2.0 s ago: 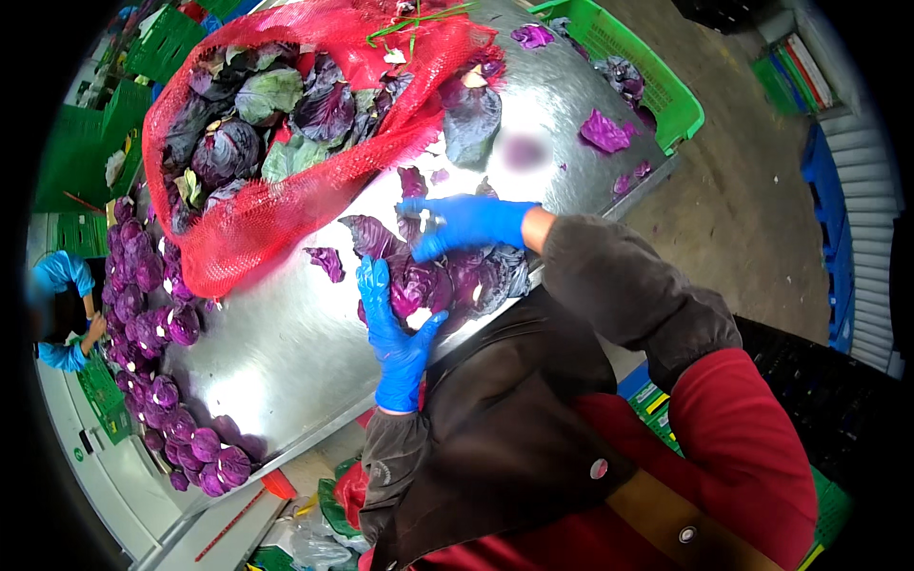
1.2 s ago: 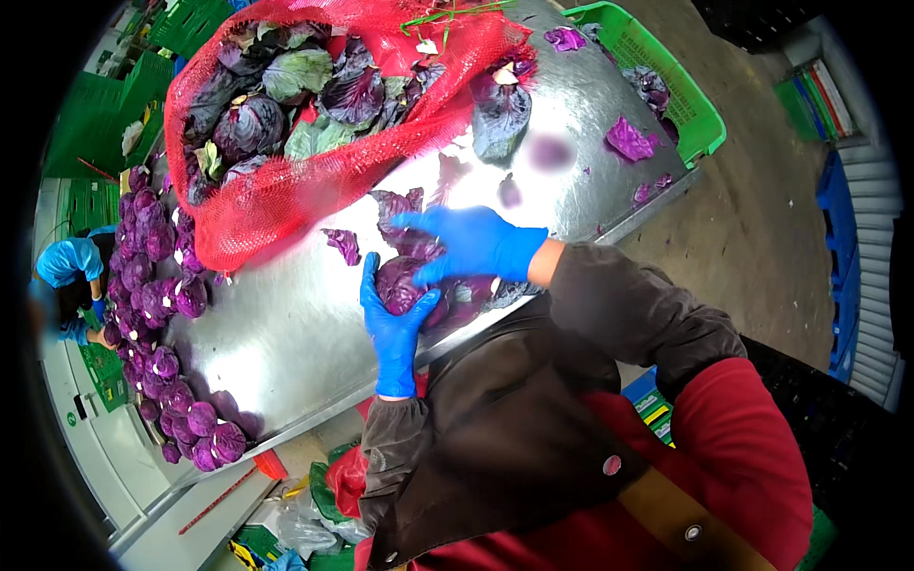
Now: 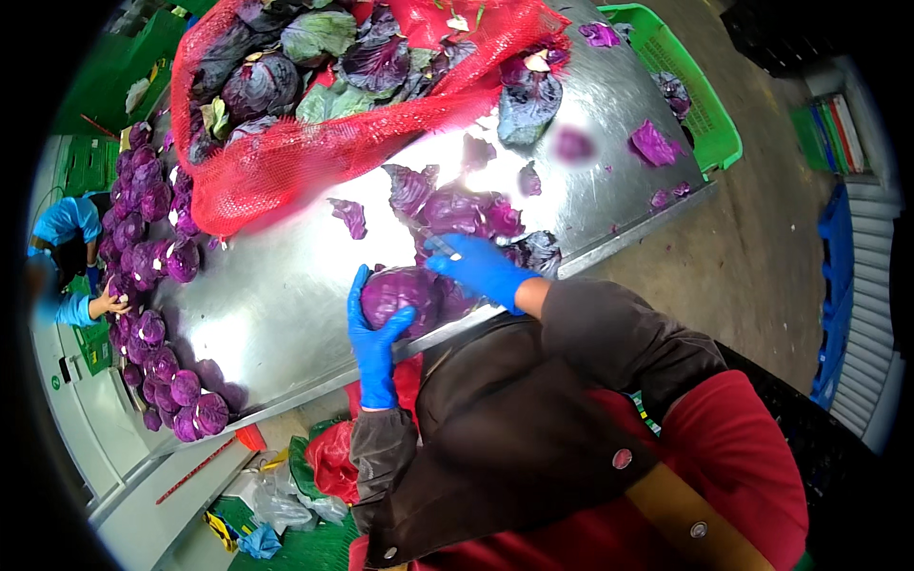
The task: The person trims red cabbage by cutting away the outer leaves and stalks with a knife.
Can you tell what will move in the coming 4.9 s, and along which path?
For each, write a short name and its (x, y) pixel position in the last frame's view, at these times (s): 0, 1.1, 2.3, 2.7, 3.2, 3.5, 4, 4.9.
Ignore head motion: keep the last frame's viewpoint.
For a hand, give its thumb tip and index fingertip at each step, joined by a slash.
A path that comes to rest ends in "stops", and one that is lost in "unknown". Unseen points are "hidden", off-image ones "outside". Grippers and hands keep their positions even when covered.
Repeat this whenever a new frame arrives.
curved knife: hidden hidden (437, 242) (486, 189) (539, 135) hidden hidden (324, 165)
red cabbage head: (398, 301) (400, 290) (183, 315) (148, 331) stops
red cabbage head: (258, 138) (258, 138) (258, 138) (258, 138) (258, 138) (248, 177) (245, 179) (269, 210)
pile of purple cabbage leaves: (471, 236) (539, 154) (540, 150) (623, 106) (624, 114) stops
left hand: (411, 308)/(365, 268) (350, 275)/(382, 255) (211, 340)/(226, 305) (224, 223)/(244, 199) (280, 169)/(217, 161) (291, 216)/(230, 213) (287, 237)/(285, 227) (277, 263)/(263, 227)
right hand: (432, 268)/(432, 238) (439, 240)/(436, 226) (438, 262)/(435, 267) (549, 132)/(545, 139) (528, 162)/(522, 171) (391, 132)/(387, 123) (257, 193)/(275, 135) (303, 237)/(335, 181)

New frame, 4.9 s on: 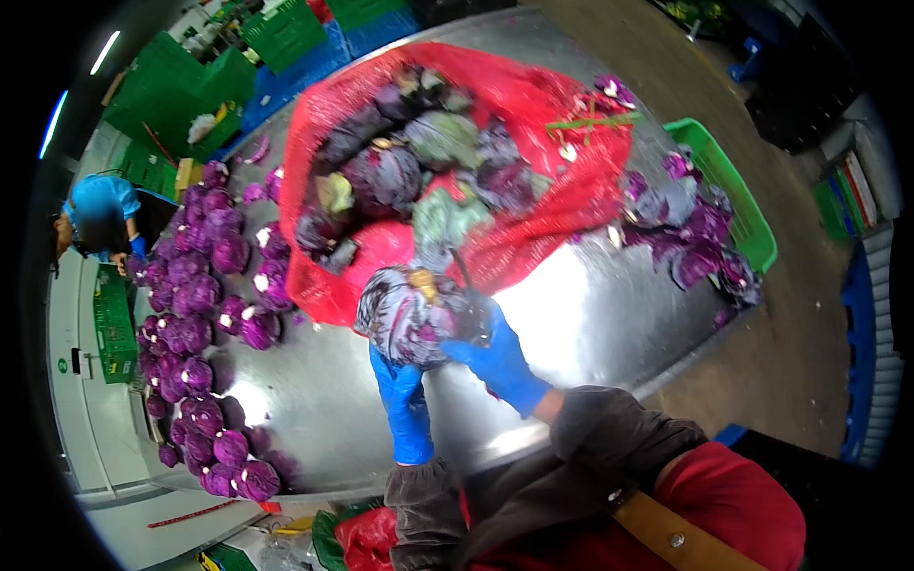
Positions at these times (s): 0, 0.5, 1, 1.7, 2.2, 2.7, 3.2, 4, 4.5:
curved knife: (466, 278) (609, 347) (628, 327) (612, 310) (611, 314) hidden hidden hidden (546, 304)
red cabbage head: (414, 314) (560, 328) (598, 302) (605, 296) (595, 322) (543, 363) (566, 357) stops
large blue-green cabbage leaf: hidden hidden hidden hidden (580, 284) (613, 237) (633, 225) (676, 255) (676, 255)
left hand: (414, 366)/(389, 325) (572, 359)/(522, 322) (606, 320)/(556, 286) (622, 311)/(568, 279) (598, 345)/(541, 309) (541, 368)/(493, 343) (564, 370)/(525, 328) (582, 378)/(524, 330) (575, 376)/(526, 326)
right hand: (443, 346)/(469, 295) (608, 353)/(613, 332) (623, 337)/(625, 333) (619, 328)/(618, 329) (612, 336)/(609, 321) (621, 308)/(622, 304) (648, 263)/(631, 273) (580, 335)/(578, 317) (575, 324)/(572, 315)

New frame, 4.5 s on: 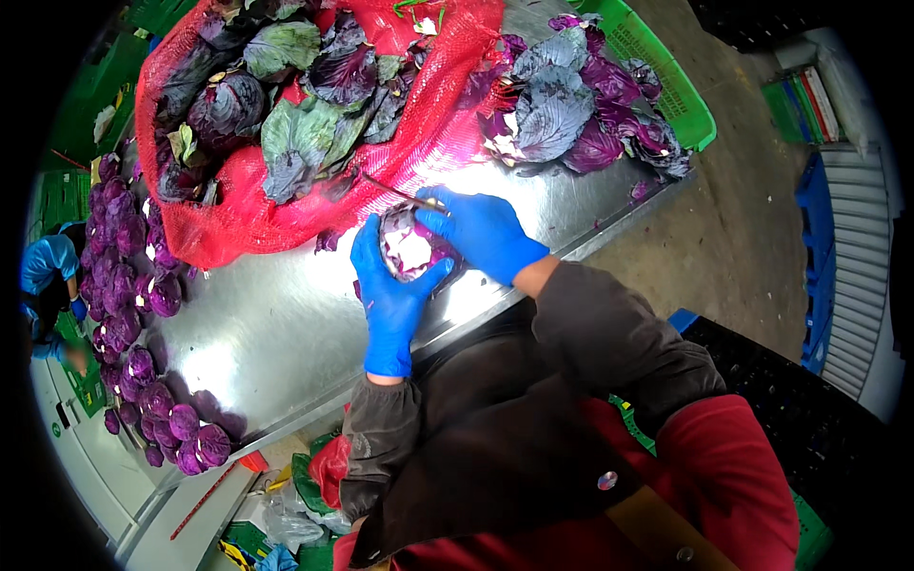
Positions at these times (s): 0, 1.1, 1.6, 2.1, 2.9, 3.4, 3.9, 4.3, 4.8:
curved knife: (398, 193) (428, 171) (393, 195) (401, 206) (408, 185) (412, 173) (387, 220) (432, 153) (438, 184)
red cabbage head: (413, 246) (427, 260) (428, 265) (407, 248) (413, 243) (413, 259) (402, 250) (407, 260) (415, 243)
left hand: (446, 270)/(377, 222) (449, 299)/(381, 229) (448, 305)/(375, 232) (446, 265)/(368, 214) (457, 258)/(374, 218) (432, 292)/(371, 219) (445, 257)/(373, 216) (435, 290)/(368, 244) (457, 254)/(375, 222)
right hand: (433, 210)/(437, 200) (441, 191)/(448, 185) (423, 204)/(419, 191) (429, 238)/(442, 180) (436, 216)/(450, 207) (422, 201)/(430, 148) (415, 228)/(420, 192) (437, 184)/(450, 160) (441, 205)/(450, 189)

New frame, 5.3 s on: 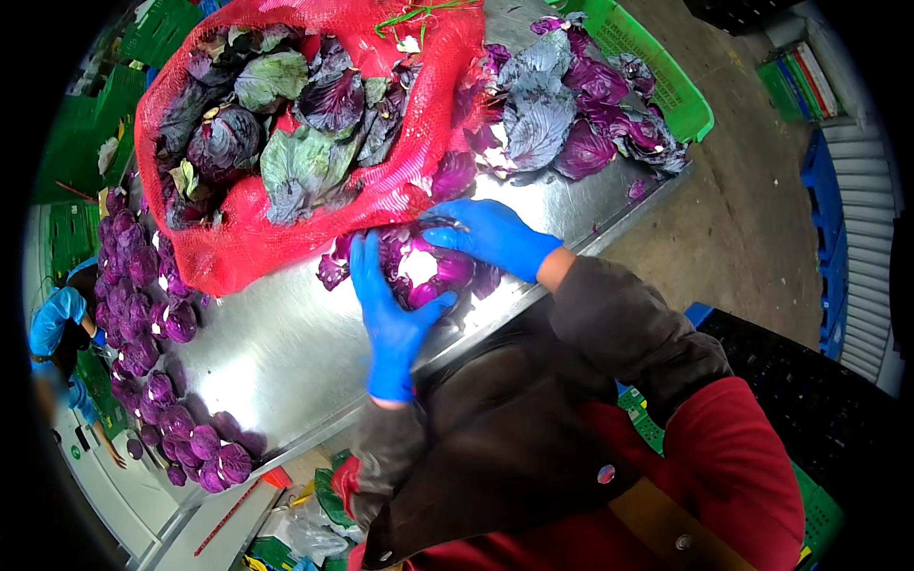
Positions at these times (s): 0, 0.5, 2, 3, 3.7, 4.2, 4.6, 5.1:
curved knife: (411, 223) (419, 251) (390, 235) (397, 291) (439, 215) (382, 263) stops
red cabbage head: (427, 264) (421, 253) (398, 243) (398, 269) (402, 268) (394, 270) (394, 271) (404, 279)
left hand: (450, 294)/(373, 238) (466, 271)/(380, 234) (441, 255)/(391, 223) (441, 286)/(364, 247) (419, 305)/(363, 238) (439, 274)/(364, 245) (442, 284)/(364, 245) (448, 297)/(370, 246)
right hand: (428, 245)/(427, 213) (450, 269)/(454, 208) (423, 247)/(419, 200) (432, 278)/(405, 250) (441, 242)/(442, 210) (408, 273)/(394, 224) (403, 265)/(387, 224) (414, 275)/(388, 227)

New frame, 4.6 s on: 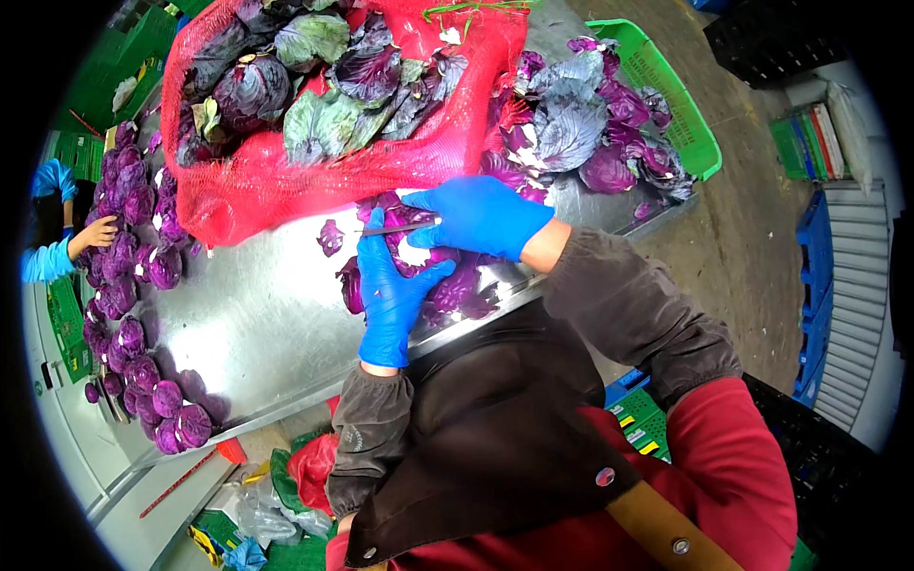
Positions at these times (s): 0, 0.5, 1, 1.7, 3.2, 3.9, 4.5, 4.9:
curved knife: (393, 228) (390, 230) (408, 177) (430, 207) (450, 155) hidden hidden (344, 220)
red cabbage head: (406, 244) (414, 254) (429, 261) (416, 255) (380, 289) (366, 287) (336, 293) (333, 281)
pile of purple cabbage leaves: (611, 137) (611, 137) (611, 137) (611, 137) (576, 153) (560, 156) stops
left hand: (449, 266)/(380, 213) (453, 280)/(387, 215) (452, 302)/(398, 234) (442, 286)/(427, 218) (348, 290)/(363, 269) (316, 291)/(347, 262) (375, 288)/(354, 259) (307, 305)/(311, 265)
right hand: (418, 237)/(408, 196) (426, 250)/(408, 200) (444, 199)/(433, 179) (453, 250)/(452, 202) (456, 207)/(456, 184) (398, 276)/(392, 200) (422, 261)/(409, 241) (369, 281)/(363, 237)

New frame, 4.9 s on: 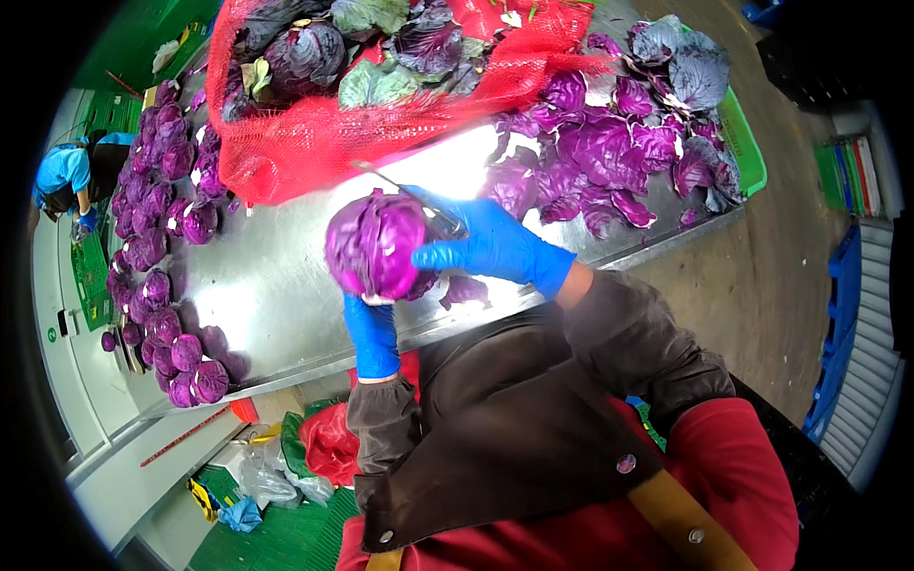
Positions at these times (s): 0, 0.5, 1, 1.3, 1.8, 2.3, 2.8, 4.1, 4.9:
curved knife: (400, 187) (421, 193) (400, 198) (387, 202) (365, 208) (440, 242) (386, 200) hidden (464, 230)
red cabbage head: (380, 247) (410, 227) (421, 221) (416, 249) (429, 245) (432, 248) (444, 256) (366, 282) (209, 291)
pile of purple cabbage leaves: (614, 150) (614, 150) (614, 150) (614, 150) (614, 150) (614, 150) (614, 150) (614, 150) (614, 181)
left hand: (350, 268)/(357, 230) (444, 239)/(370, 198) (455, 237)/(379, 203) (452, 267)/(371, 232) (465, 268)/(394, 210) (463, 274)/(395, 214) (466, 284)/(415, 226) (331, 256)/(364, 241) (191, 309)/(203, 287)
right hand: (420, 249)/(416, 207) (442, 221)/(457, 178) (441, 191)/(456, 194) (464, 178)/(482, 176) (404, 210)/(384, 184) (475, 245)/(504, 246) (428, 205)/(411, 180) (365, 268)/(358, 248) (464, 262)/(465, 271)

